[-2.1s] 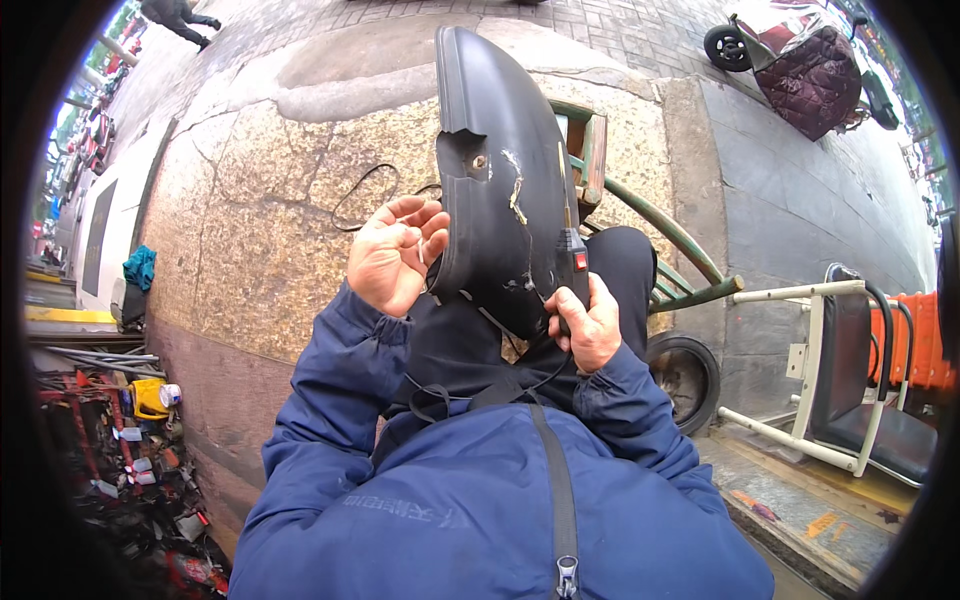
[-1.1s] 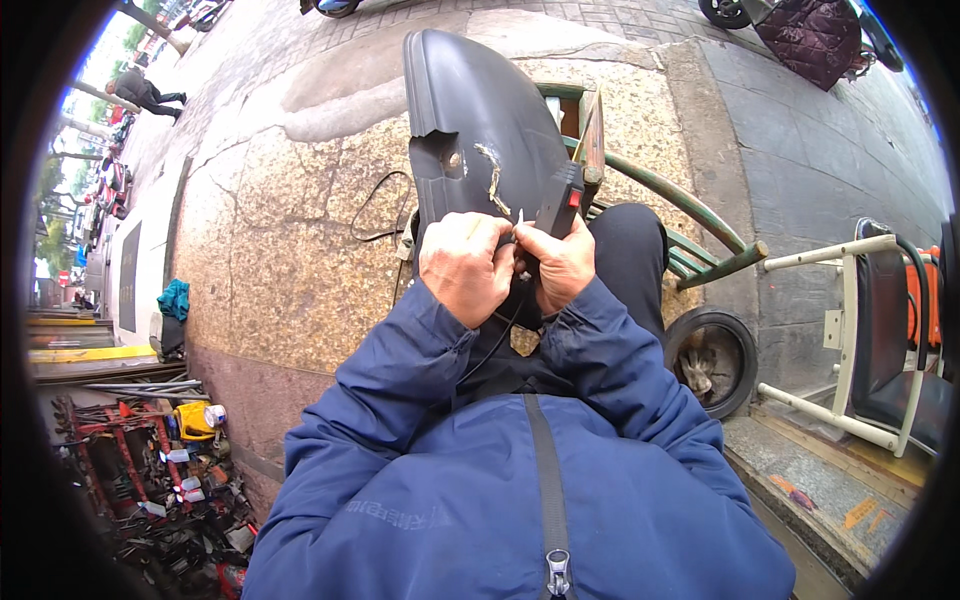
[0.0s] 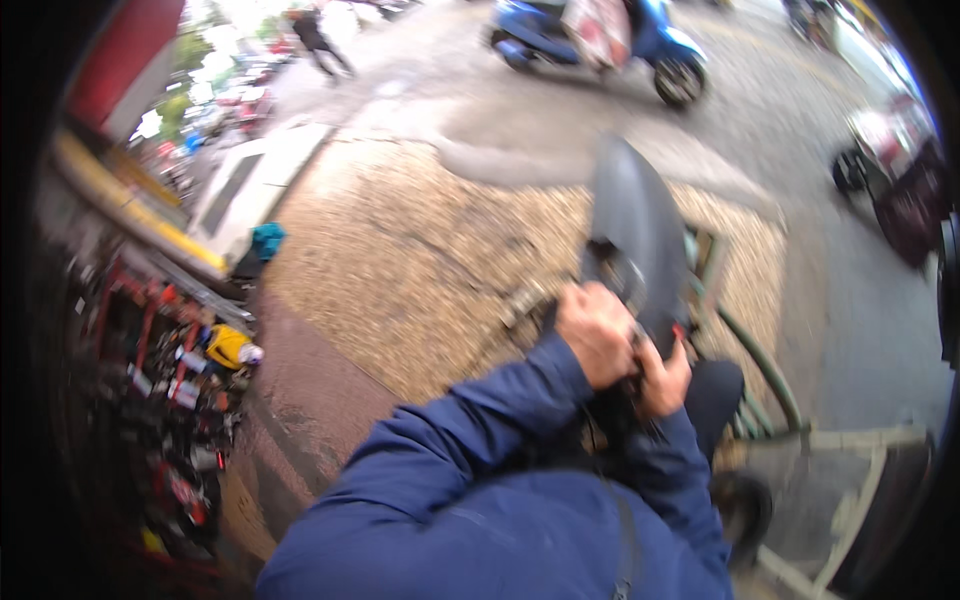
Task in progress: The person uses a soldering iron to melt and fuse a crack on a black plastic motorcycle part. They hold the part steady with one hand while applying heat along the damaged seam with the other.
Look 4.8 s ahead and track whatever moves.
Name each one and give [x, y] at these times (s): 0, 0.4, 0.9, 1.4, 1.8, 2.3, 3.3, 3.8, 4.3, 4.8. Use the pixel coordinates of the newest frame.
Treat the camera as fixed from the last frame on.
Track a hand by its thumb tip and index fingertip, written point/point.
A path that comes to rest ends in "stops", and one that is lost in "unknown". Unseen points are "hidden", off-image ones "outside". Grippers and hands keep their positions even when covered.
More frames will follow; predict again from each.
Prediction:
black plastic motorcycle part: [636, 240] [656, 286] [664, 295] stops
soldering iron with red switch: [669, 333] [658, 369] [643, 383] [639, 383] [639, 382] stops
left hand: [625, 343]/[615, 329] [612, 313]/[612, 305] [611, 298]/[610, 299] [613, 301]/[609, 304] [616, 301]/[618, 297] stops
right hand: [642, 341]/[655, 324] [647, 389]/[642, 385] [633, 406]/[636, 395] [631, 406]/[633, 395] [630, 404]/[633, 394] [630, 402]/[633, 395] [627, 399]/[630, 389] [628, 399]/[633, 387] stops

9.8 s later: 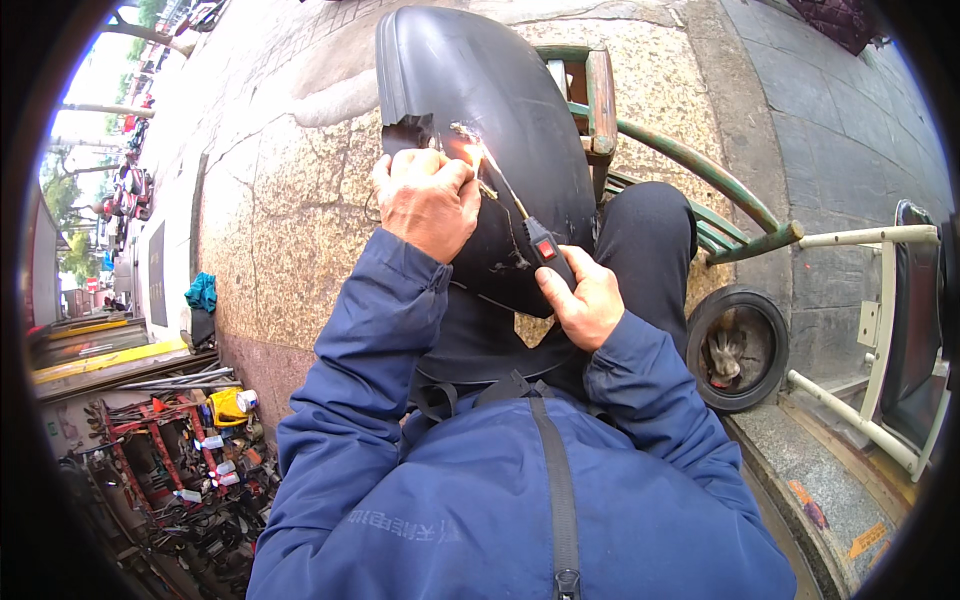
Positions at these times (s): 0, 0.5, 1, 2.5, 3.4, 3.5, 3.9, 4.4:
left hand: [468, 178]/[466, 177] [474, 180]/[468, 179] [470, 177]/[470, 172] [443, 178]/[382, 142] [451, 181]/[404, 145] stops
right hand: [539, 275]/[547, 253] [538, 274]/[546, 249] [538, 268]/[545, 247] [548, 261]/[557, 241] [557, 281]/[567, 260] [553, 282]/[564, 260] [551, 273]/[560, 248] [549, 272]/[558, 248]

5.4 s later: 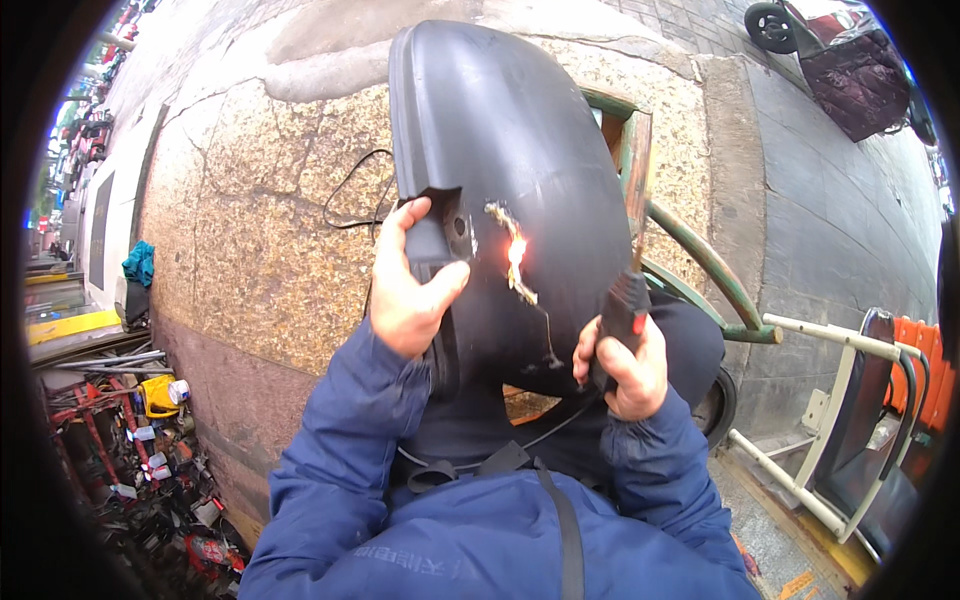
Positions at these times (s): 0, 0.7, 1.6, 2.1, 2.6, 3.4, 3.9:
black plastic motorcycle part: [510, 210] [491, 187] [572, 201] [545, 208] stops
soldering iron with red switch: [626, 306] [661, 299] [737, 439] [710, 345] [636, 322] [631, 319] [620, 351]
left hand: [460, 271]/[430, 208] [413, 257]/[379, 170] [516, 240]/[498, 176] [476, 274]/[430, 198] outside outside [527, 464]/[561, 455]
right hand: [598, 341]/[594, 328] [609, 342]/[615, 316] [659, 505]/[675, 415] [663, 356]/[669, 329] [594, 335]/[592, 313] [585, 345]/[576, 331] [578, 378]/[592, 347]

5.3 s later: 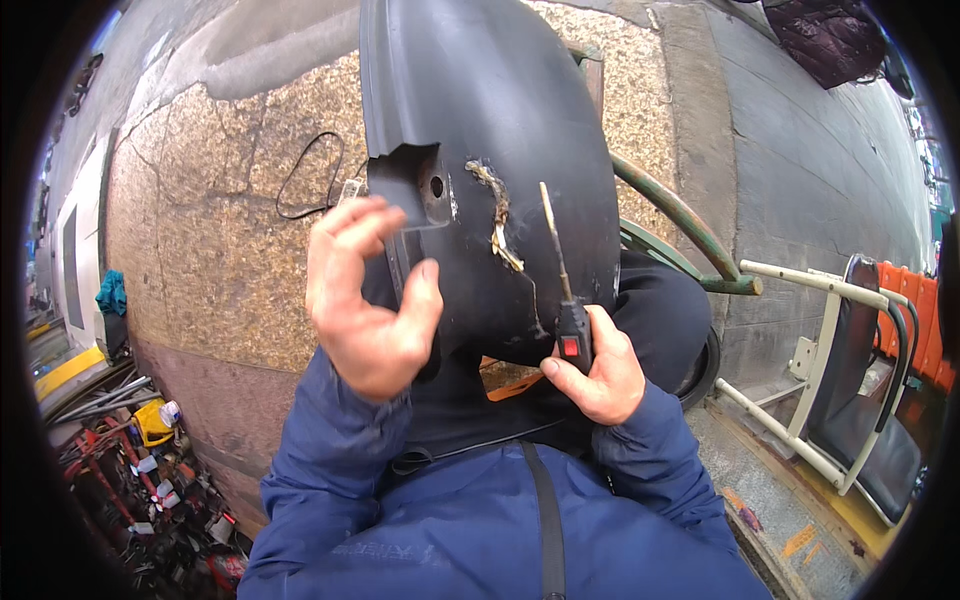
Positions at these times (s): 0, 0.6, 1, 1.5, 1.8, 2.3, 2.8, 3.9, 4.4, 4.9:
soldering iron with red switch: [571, 330] [591, 292] [577, 299] [580, 293] [582, 289] [580, 289] [580, 284] [591, 278] [587, 284] [589, 274]
left hand: [416, 271]/[398, 216] [419, 189]/[432, 177] [409, 180]/[412, 182] [407, 179]/[412, 184] [408, 178]/[413, 183] [408, 180]/[410, 180] [407, 177]/[417, 178] [418, 178]/[420, 178] [419, 178]/[421, 173] [416, 179]/[414, 183]
right hand: [545, 365]/[563, 320] [568, 327]/[589, 295] [564, 333]/[588, 306] [567, 327]/[593, 299] [567, 324]/[595, 296] [565, 323]/[591, 297] [563, 318]/[588, 290] [575, 307]/[593, 269] [569, 316]/[584, 279] [573, 304]/[589, 268]

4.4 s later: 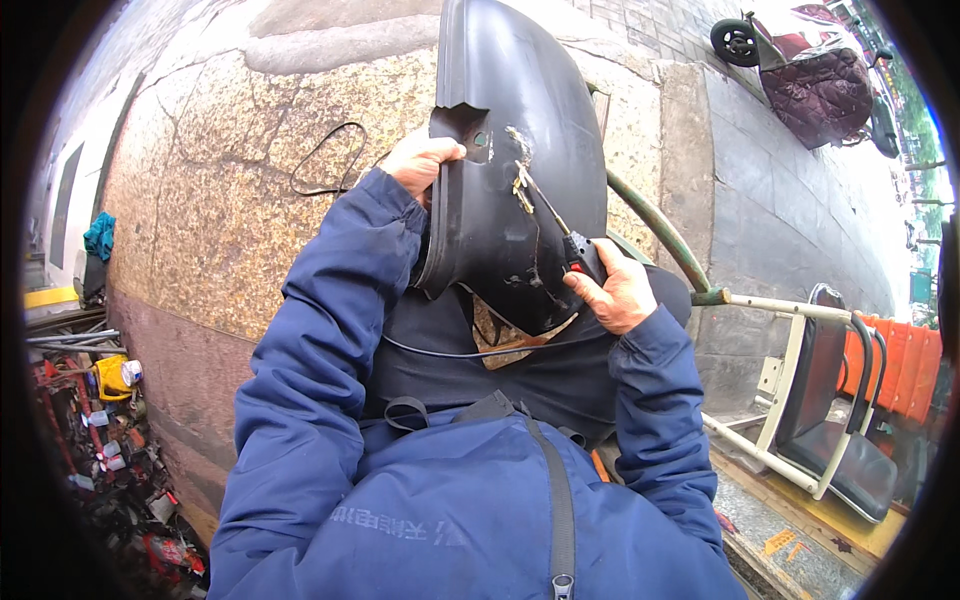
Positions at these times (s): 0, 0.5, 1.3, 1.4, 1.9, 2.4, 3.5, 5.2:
right hand: [565, 278]/[580, 251] [569, 270]/[583, 243] [569, 295]/[583, 268] [572, 292]/[584, 265] [576, 297]/[589, 271] [576, 288]/[590, 262] [580, 285]/[592, 257] [571, 272]/[589, 250]

